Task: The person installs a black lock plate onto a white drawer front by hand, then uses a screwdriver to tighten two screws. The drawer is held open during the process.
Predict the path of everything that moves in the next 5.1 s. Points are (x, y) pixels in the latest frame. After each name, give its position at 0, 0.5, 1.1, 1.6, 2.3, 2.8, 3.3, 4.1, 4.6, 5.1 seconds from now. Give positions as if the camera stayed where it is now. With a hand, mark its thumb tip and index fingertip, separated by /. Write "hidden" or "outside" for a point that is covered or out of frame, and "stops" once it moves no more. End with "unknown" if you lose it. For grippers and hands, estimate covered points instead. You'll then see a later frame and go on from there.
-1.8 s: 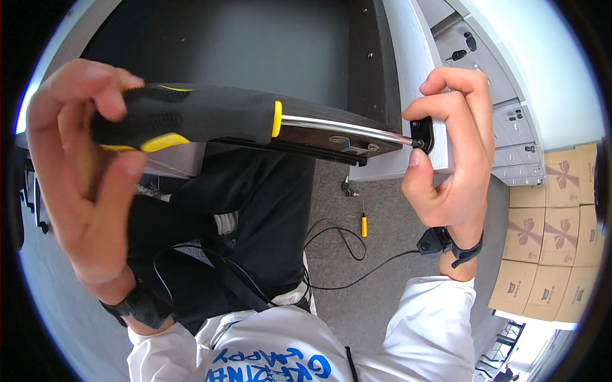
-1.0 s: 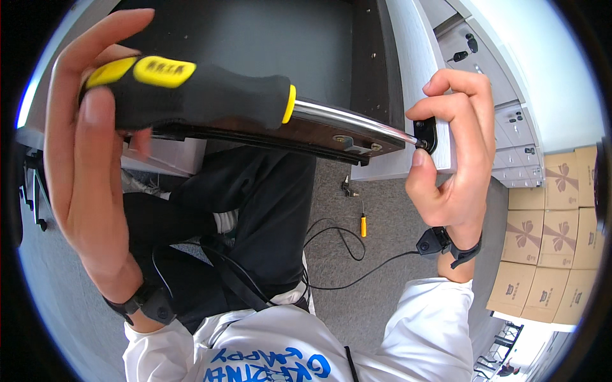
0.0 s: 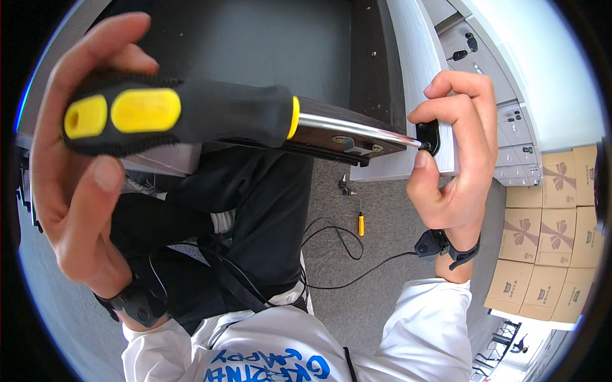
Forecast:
large black and yellow screwdriver: (244, 115) (247, 93) (252, 99) (254, 115) (259, 102) (256, 114) (262, 117) (220, 126) (262, 121) (260, 131)
small metal screw: (427, 146) (426, 147) (427, 146) (423, 147) (426, 148) (423, 150) (411, 153) (375, 169) (417, 155) (414, 157)
left hand: (85, 179)/(126, 33) (69, 115)/(112, 58) (103, 82)/(134, 61) (99, 155)/(125, 52) (112, 89)/(134, 72) (143, 144)/(150, 70) (176, 154)/(165, 83) (99, 141)/(189, 74) (189, 121)/(196, 103) (182, 167)/(192, 94)
right hand: (419, 158)/(423, 122) (422, 160)/(422, 123) (418, 155)/(423, 122) (418, 154)/(425, 122) (418, 160)/(421, 126) (421, 161)/(423, 129) (426, 160)/(425, 131) (421, 157)/(418, 126) (422, 162)/(421, 132) (423, 165)/(420, 136)

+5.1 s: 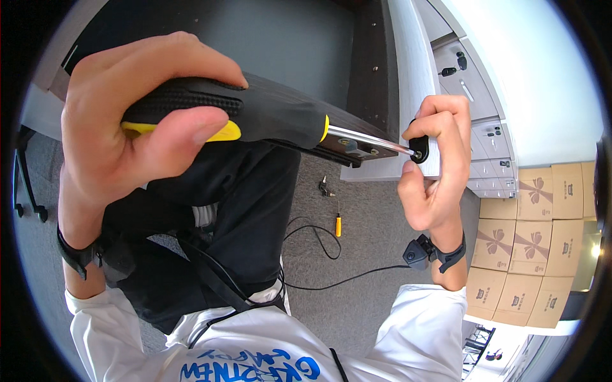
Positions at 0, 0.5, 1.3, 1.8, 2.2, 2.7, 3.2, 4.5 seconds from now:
large black and yellow screwdriver: (282, 118) (284, 124) (278, 114) (287, 103) (279, 103) (285, 113) (279, 114) (266, 237)
small metal screw: (418, 154) (418, 154) (418, 152) (417, 149) (416, 151) (418, 151) (419, 149) (427, 164)
left hand: (205, 142)/(212, 75) (225, 172)/(221, 78) (199, 117)/(242, 41) (219, 122)/(229, 70) (208, 129)/(226, 75) (225, 141)/(242, 85) (219, 133)/(237, 83) (243, 243)/(245, 215)
right hand: (413, 167)/(414, 140) (413, 167)/(416, 141) (415, 162)/(417, 136) (413, 160)/(413, 134) (413, 162)/(415, 136) (413, 162)/(415, 137) (415, 161)/(416, 134) (409, 157)/(454, 108)

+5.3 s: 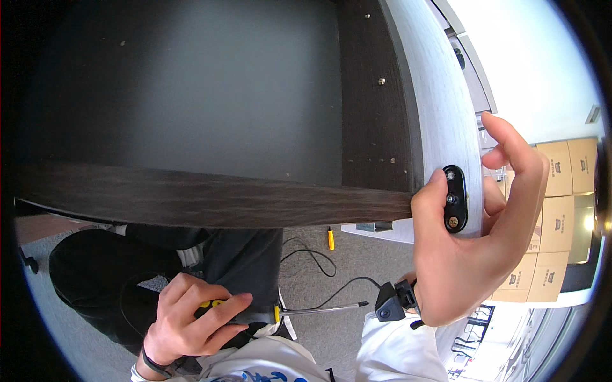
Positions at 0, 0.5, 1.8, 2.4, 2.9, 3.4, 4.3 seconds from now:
large black and yellow screwdriver: (266, 314) (264, 308) hidden hidden hidden (388, 251) (309, 243)
left hand: (246, 324)/(244, 300) (252, 322)/(245, 291) (424, 261)/(394, 184) (450, 238)/(374, 217) (466, 230)/(388, 211) (381, 258)/(347, 218) (78, 340)/(78, 337)
right hand: (452, 184)/(485, 118) (449, 259)/(509, 166) (405, 247)/(392, 177) (336, 246)/(350, 206) (340, 240)/(370, 196) (383, 212)/(380, 194) (287, 221)/(293, 229)

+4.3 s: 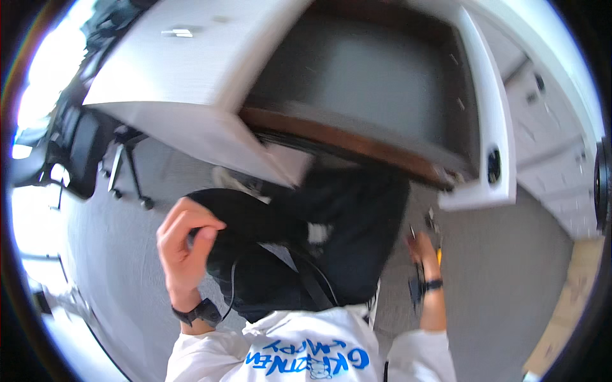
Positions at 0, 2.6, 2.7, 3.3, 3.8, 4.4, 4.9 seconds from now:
left hand: (212, 225)/(212, 225) (447, 184)/(460, 174) (455, 177)/(468, 166) (483, 152)/(501, 139) (487, 150)/(505, 139) stops
right hand: (406, 237)/(409, 246) (416, 249)/(413, 245) (416, 249)/(413, 245) (413, 248)/(410, 244) (427, 241)/(423, 235) stops

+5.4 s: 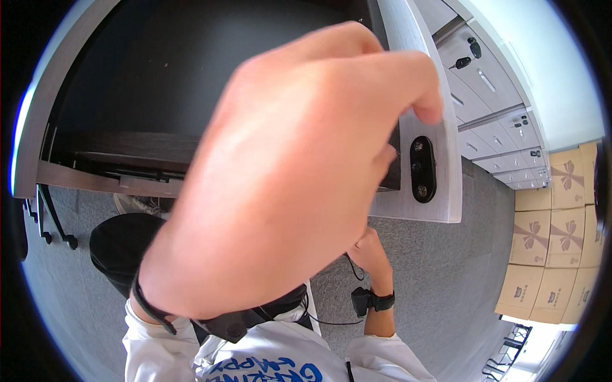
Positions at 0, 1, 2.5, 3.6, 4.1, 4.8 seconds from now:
large black and yellow screwdriver: hidden hidden hidden (369, 273) (342, 275) (372, 263)
small metal screw: hidden (285, 137) hidden hidden hidden (342, 258)
left hand: (361, 112)/(388, 94) (205, 122)/(216, 123) (355, 96)/(331, 97) (174, 273)/(175, 268) (177, 288)/(182, 284) (308, 281)/(315, 266)

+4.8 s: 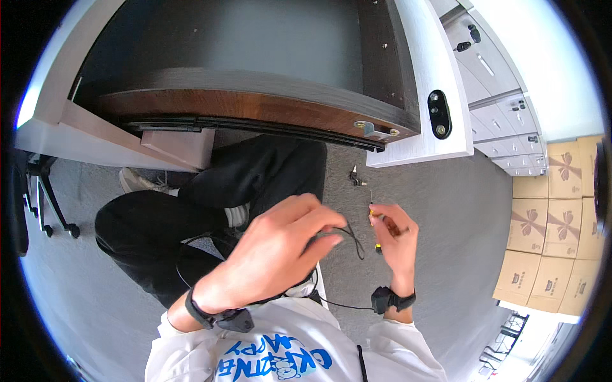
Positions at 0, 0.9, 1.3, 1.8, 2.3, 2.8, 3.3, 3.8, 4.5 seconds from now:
large black and yellow screwdriver: (382, 232) (421, 251) (416, 238) (426, 216) (405, 195) (403, 196) (401, 197) stops
small metal screw: (371, 203) (423, 124) (436, 102) (432, 102) (428, 102) (426, 101) (426, 101) (426, 101) hidden
left hand: (329, 240)/(338, 224) (428, 138)/(433, 124) (442, 81)/(446, 71) (442, 89)/(444, 79) (440, 86)/(449, 81) (422, 95)/(434, 86) (437, 92)/(445, 80) (444, 88)/(450, 70) (455, 73)/(459, 61)
right hand: (373, 224)/(374, 216) (374, 247)/(416, 231) (388, 230)/(409, 221) (420, 196)/(440, 178) (417, 170)/(417, 141) (396, 170)/(415, 141) (391, 171)/(417, 141) (387, 172)/(416, 142) (385, 167)/(420, 137)

